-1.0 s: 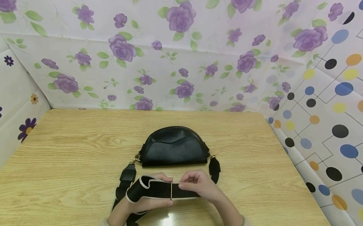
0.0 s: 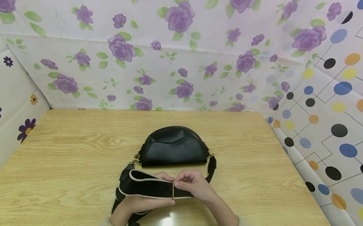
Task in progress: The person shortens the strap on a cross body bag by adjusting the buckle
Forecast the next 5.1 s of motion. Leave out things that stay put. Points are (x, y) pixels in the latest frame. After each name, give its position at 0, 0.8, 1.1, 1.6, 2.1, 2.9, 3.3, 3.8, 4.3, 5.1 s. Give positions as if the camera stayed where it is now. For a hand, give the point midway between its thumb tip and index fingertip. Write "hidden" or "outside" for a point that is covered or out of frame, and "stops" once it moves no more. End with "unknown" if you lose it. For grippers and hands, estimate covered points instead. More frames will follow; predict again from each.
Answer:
right hand: (173, 182) (179, 182) (179, 182) (179, 181) (174, 181) (177, 182) (182, 180) (181, 177) (180, 177) (175, 180)

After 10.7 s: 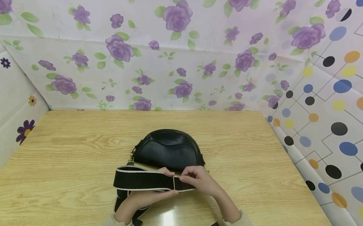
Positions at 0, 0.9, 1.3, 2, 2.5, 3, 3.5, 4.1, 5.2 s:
left hand: (175, 183) (176, 178) (177, 179) (181, 180) stops
right hand: (179, 179) (179, 174) (177, 174) (178, 173) (182, 174) (182, 172) (181, 171) (181, 172) (189, 174)

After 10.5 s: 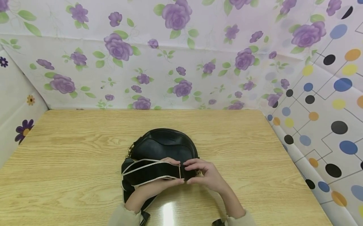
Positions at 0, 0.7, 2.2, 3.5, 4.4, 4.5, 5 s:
left hand: (180, 170) (182, 171) (183, 177) (169, 179) (153, 181) (151, 180) (144, 178)
right hand: (184, 175) (182, 174) (174, 174) (186, 175) (191, 176) (192, 176) (195, 174)

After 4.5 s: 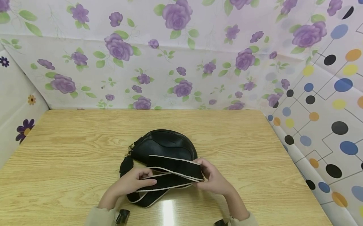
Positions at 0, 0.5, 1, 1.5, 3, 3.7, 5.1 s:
left hand: (151, 180) (144, 178) (140, 177) (136, 178) (127, 178) (130, 181) (157, 181)

